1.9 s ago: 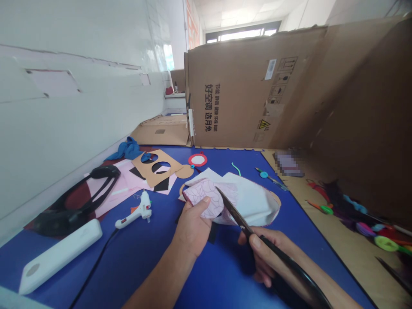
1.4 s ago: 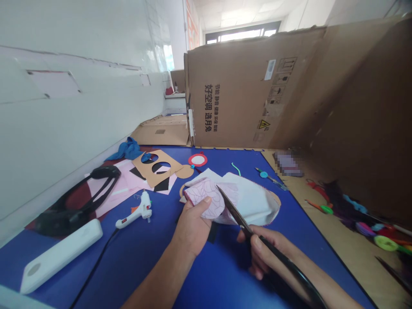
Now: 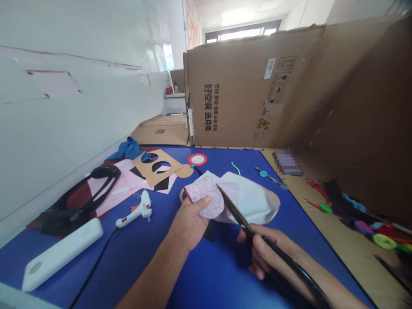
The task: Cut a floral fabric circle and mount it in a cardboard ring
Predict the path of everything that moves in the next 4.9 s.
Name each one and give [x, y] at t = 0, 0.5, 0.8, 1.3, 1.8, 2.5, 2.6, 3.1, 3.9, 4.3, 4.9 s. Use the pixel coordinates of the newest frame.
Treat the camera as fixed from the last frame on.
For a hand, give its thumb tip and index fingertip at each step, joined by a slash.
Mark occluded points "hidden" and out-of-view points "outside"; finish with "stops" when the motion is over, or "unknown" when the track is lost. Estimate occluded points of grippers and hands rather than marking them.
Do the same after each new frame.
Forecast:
left hand: [213, 195]/[207, 177] [213, 195]/[208, 177] [213, 196]/[208, 179] [217, 198]/[214, 183] [216, 198]/[213, 183] [214, 198]/[211, 183] [214, 199]/[211, 184] [215, 201]/[214, 185] stops
right hand: [250, 233]/[239, 244] [251, 233]/[242, 250] [248, 235]/[242, 250] [250, 235]/[240, 246] [250, 232]/[241, 247] [248, 239]/[239, 247] [247, 239]/[239, 247] [246, 239]/[239, 249] [247, 239]/[238, 247] [249, 239]/[239, 248] [243, 240]/[243, 253]

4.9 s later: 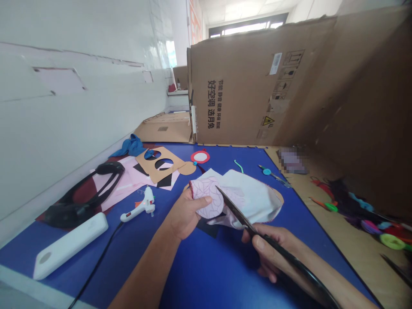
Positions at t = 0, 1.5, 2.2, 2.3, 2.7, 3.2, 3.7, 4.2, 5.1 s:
left hand: [217, 198]/[216, 184] [218, 200]/[216, 183] [217, 196]/[213, 186] [218, 197]/[213, 186] [220, 198]/[215, 186] [223, 200]/[217, 186] [226, 201]/[220, 187] [226, 201]/[220, 186] [222, 204]/[218, 187]
right hand: [246, 236]/[245, 249] [250, 236]/[241, 247] [245, 236]/[242, 249] [245, 236]/[242, 249] [244, 239]/[241, 249] [249, 235]/[238, 243] [248, 237]/[238, 245] [249, 238]/[240, 247] [246, 238]/[241, 249]

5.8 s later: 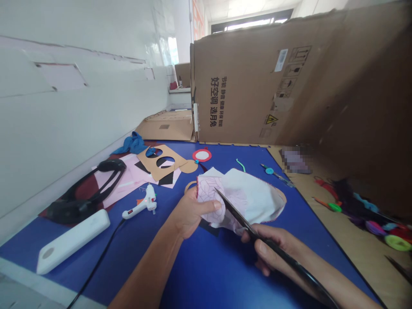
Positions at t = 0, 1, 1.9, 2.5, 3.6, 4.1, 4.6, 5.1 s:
right hand: [251, 243]/[241, 248] [249, 240]/[243, 247] [249, 243]/[241, 250] [248, 245]/[243, 253] [252, 249]/[244, 253] [251, 254]/[247, 257] [253, 251]/[252, 258] [254, 253]/[246, 255]

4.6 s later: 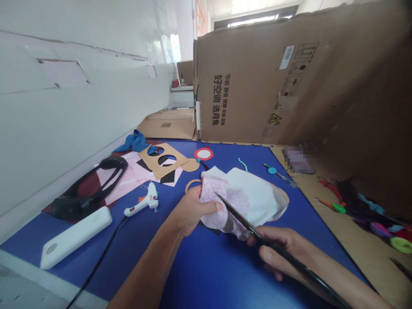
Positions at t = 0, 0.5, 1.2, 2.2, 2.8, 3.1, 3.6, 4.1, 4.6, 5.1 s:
left hand: [229, 207]/[226, 189] [230, 209]/[227, 191] [231, 210]/[230, 198] [227, 204]/[227, 188] [230, 208]/[229, 192] [229, 209]/[228, 193] [229, 210]/[228, 194] [229, 211]/[229, 195] [229, 206]/[228, 189] [222, 180]/[223, 178]
right hand: [256, 250]/[255, 257] [257, 253]/[248, 254] [256, 252]/[252, 255] [257, 247]/[245, 248] [259, 251]/[249, 253] [258, 252]/[251, 255] [258, 254]/[249, 254] [259, 255]/[252, 254] [257, 249]/[248, 249] [253, 242]/[246, 247]

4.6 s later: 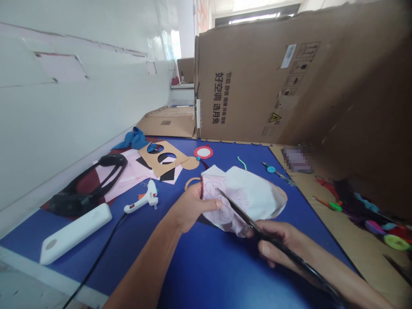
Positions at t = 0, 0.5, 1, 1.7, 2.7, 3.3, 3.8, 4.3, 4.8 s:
large black scissors: [261, 233] [260, 231] [261, 221] [248, 224] [248, 226] stops
left hand: [229, 203]/[228, 187] [222, 177]/[223, 176] [222, 152]/[222, 161] [215, 182]/[210, 173] [217, 183]/[214, 171] stops
right hand: [255, 245]/[247, 246] [252, 238]/[244, 243] [251, 220]/[245, 232] [241, 227]/[237, 238] [247, 230]/[230, 233] [247, 226]/[231, 235] [247, 227]/[231, 234] stops

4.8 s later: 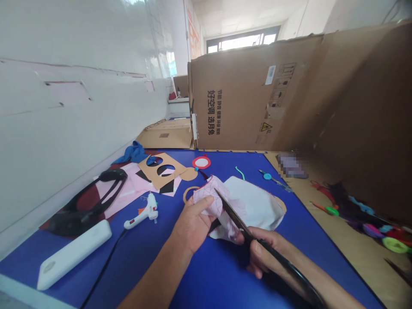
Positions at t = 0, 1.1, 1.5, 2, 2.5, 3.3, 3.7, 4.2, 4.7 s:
left hand: [215, 196]/[211, 182] [218, 199]/[216, 184] [219, 199]/[216, 187] [221, 201]/[219, 191] [220, 201]/[217, 194] [222, 203]/[221, 197] [223, 203]/[221, 199] [223, 203]/[221, 196] [218, 197]/[210, 193]
right hand: [247, 239]/[234, 246] [252, 244]/[237, 248] [254, 245]/[238, 247] [255, 246]/[239, 248] [257, 248]/[239, 250] [254, 248]/[240, 249] [256, 249]/[240, 249] [256, 249]/[241, 252] [253, 249]/[240, 252]

